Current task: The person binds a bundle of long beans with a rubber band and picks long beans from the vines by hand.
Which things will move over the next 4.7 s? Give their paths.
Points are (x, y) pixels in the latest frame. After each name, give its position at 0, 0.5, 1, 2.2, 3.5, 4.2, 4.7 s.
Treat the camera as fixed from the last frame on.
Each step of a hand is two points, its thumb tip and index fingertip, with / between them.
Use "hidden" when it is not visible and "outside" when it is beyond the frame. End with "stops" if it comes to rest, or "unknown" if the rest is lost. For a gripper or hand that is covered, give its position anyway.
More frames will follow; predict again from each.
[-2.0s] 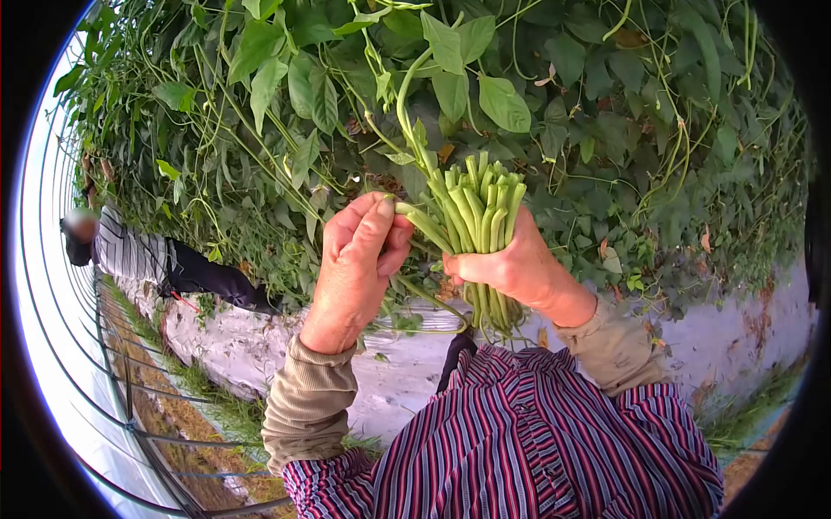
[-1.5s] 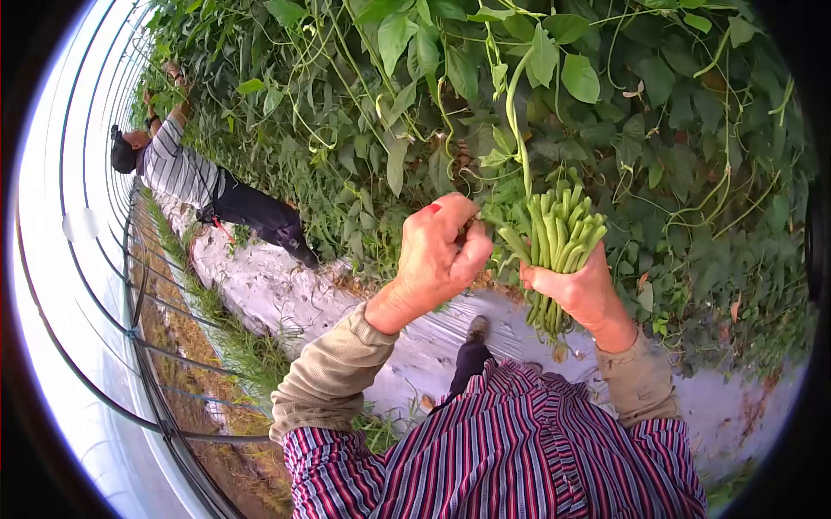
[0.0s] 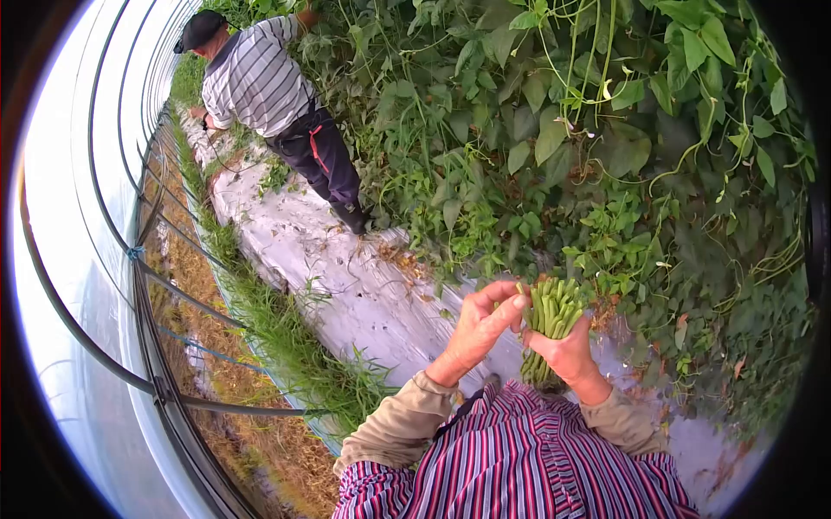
bundle of long beans: (551, 327) (517, 327) (545, 344) (607, 317) (605, 319) (620, 338) (635, 333)
left hand: (522, 298)/(529, 291) (484, 296)/(501, 297) (512, 317)/(517, 297) (610, 285)/(588, 263) (637, 361)/(626, 327) (641, 354)/(628, 313) (657, 356)/(648, 330)
right hand: (528, 331)/(531, 318) (500, 336)/(497, 321) (524, 356)/(522, 335) (591, 332)/(587, 308) (609, 354)/(592, 334) (647, 314)/(643, 307) (657, 301)/(648, 298)

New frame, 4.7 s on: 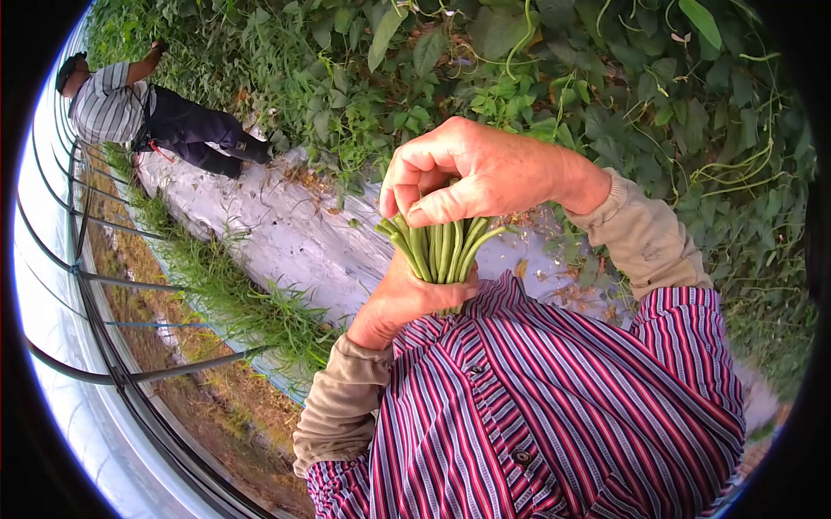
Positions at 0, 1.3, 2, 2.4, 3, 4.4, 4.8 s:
bundle of long beans: (441, 257) (410, 270) (415, 270) (431, 266) (438, 279) (389, 321) (385, 314)
left hand: (479, 294)/(471, 252) (443, 300)/(438, 276) (457, 306)/(460, 286) (466, 301)/(463, 276) (472, 307)/(457, 266) (432, 358)/(428, 348) (431, 355)/(425, 340)
right hand: (413, 220)/(411, 213) (414, 252)/(410, 243) (399, 321)/(359, 239) (394, 289)/(406, 273) (400, 291)/(426, 276) (409, 301)/(399, 290) (404, 296)/(402, 285)

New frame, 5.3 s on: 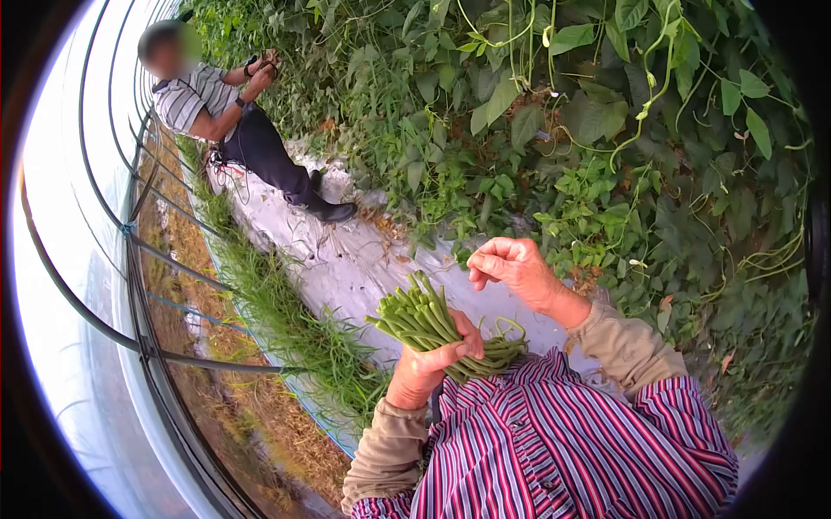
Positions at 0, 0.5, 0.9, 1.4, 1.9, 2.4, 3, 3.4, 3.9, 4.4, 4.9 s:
bundle of long beans: (439, 335) (302, 242) (258, 227) (247, 233) (245, 228) (262, 205) (312, 215) (329, 218) (339, 221) (337, 233) (341, 237)
curved long bean: hidden hidden (243, 88) (252, 130) (253, 111) (257, 152) (286, 158) (306, 156) (325, 164) (334, 191) (329, 182)
left hand: (467, 350)/(466, 335) (311, 245)/(317, 237) (263, 230)/(268, 225) (248, 235)/(252, 231) (248, 230)/(252, 227) (273, 204)/(276, 199) (324, 211)/(331, 195) (345, 218)/(353, 206) (362, 223)/(362, 207) (353, 238)/(352, 238) (361, 241)/(361, 232)
right hand: (478, 259)/(472, 266) (338, 155)/(338, 164) (277, 141)/(280, 148) (246, 145)/(262, 126) (251, 116)/(254, 127) (274, 172)/(297, 189) (301, 197)/(318, 179) (316, 195)/(342, 214) (342, 203)/(360, 187) (374, 226)/(388, 219) (356, 196)/(370, 213)

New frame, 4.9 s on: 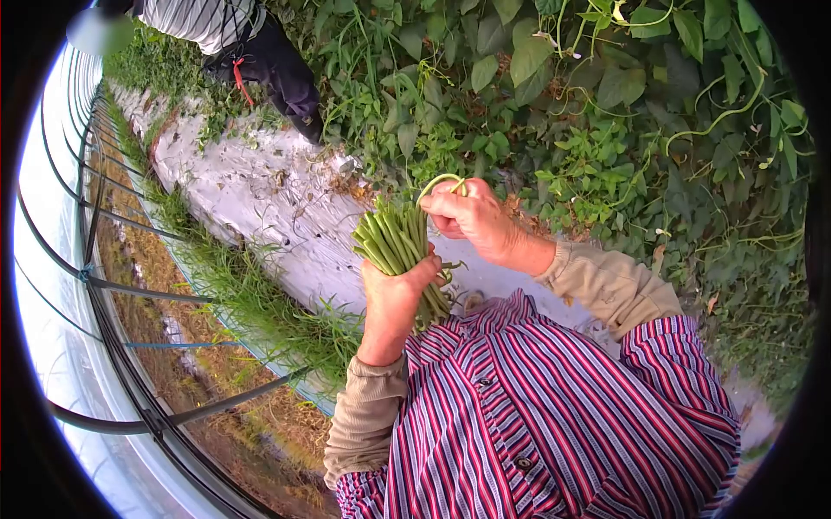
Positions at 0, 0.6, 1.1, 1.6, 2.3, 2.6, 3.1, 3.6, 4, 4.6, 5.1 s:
bundle of long beans: (401, 256) (421, 233) (425, 236) (429, 248) (409, 260) (408, 264) (376, 270) (355, 293) (388, 278) (390, 286) (407, 300)
curved long bean: (423, 197) (455, 172) (455, 167) (461, 169) (455, 192) (463, 194) (439, 309) hidden hidden hidden hidden
left hand: (435, 258)/(429, 244) (455, 233)/(442, 211) (458, 234)/(449, 214) (466, 254)/(455, 230) (441, 261)/(433, 245) (434, 262)/(431, 247) (382, 248)/(389, 246) (353, 274)/(350, 270) (422, 276)/(411, 259) (428, 289)/(414, 268) (436, 302)/(425, 278)
right hand: (425, 199)/(448, 221) (444, 171)/(461, 183) (459, 150)/(472, 178) (494, 82)/(515, 115) (463, 184)/(442, 173) (475, 159)/(456, 159) (436, 318)/(428, 305) (493, 299)/(482, 295) (415, 259)/(422, 255) (406, 270)/(425, 278) (413, 279)/(425, 287)

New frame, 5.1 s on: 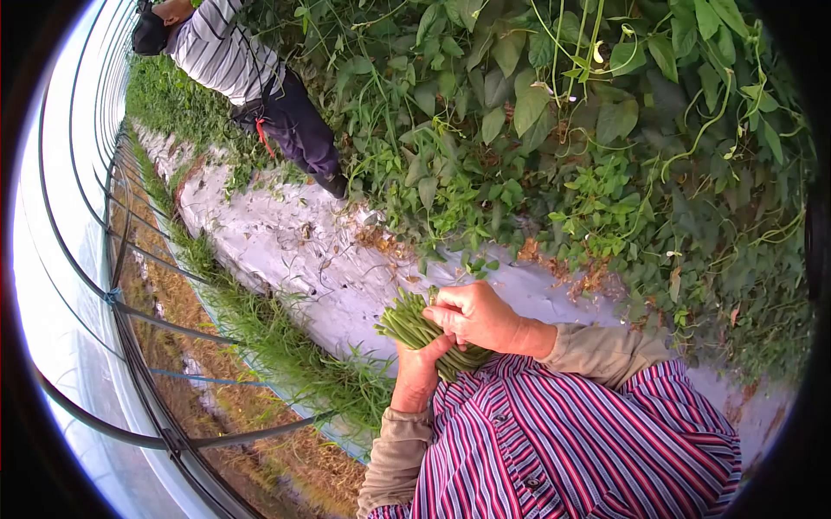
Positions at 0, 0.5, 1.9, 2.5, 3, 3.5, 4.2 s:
bundle of long beans: (426, 333) (431, 333) (425, 312) (432, 321) (440, 328) (449, 337) (420, 350)
left hand: (451, 334)/(441, 314) (452, 344)/(446, 335) (460, 316)/(452, 293) (466, 322)/(454, 297) (476, 332)/(462, 296) (480, 343)/(473, 315) (440, 344)/(430, 328)
right hand: (430, 313)/(441, 320) (476, 325)/(484, 316) (441, 298)/(440, 289) (440, 299)/(444, 294) (445, 311)/(451, 303) (449, 306)/(455, 308) (191, 246)/(170, 175)

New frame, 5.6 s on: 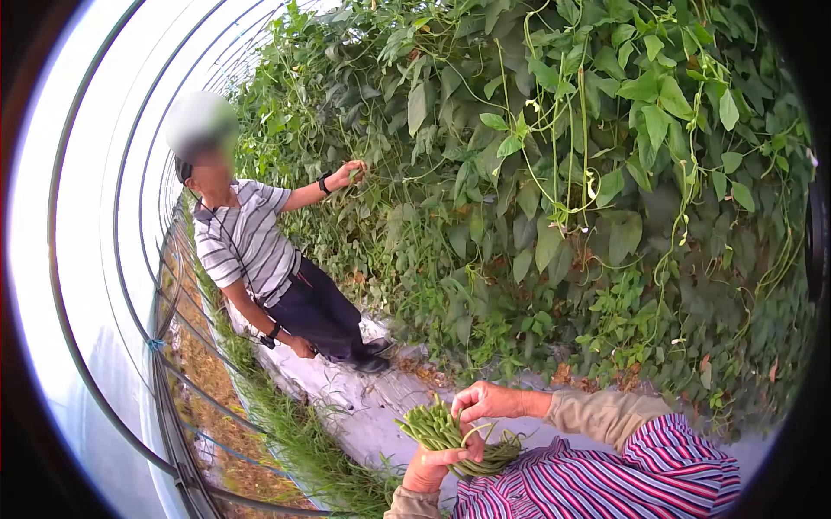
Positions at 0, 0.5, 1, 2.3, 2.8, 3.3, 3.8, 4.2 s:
bundle of long beans: (451, 437) (449, 440) (446, 442) (423, 451) (406, 446) (327, 439) (306, 439) (329, 450)
left hand: (461, 455)/(470, 450) (461, 457)/(470, 450) (460, 457)/(468, 450) (440, 458)/(441, 438) (428, 451)/(427, 433) (341, 439)/(341, 429) (318, 439)/(320, 432) (344, 452)/(343, 440)
right hand: (461, 420)/(455, 420) (463, 405)/(463, 409) (482, 430)/(491, 433) (451, 441)/(437, 420) (407, 440)/(417, 432) (330, 435)/(335, 414) (290, 434)/(292, 413) (316, 441)/(320, 428)

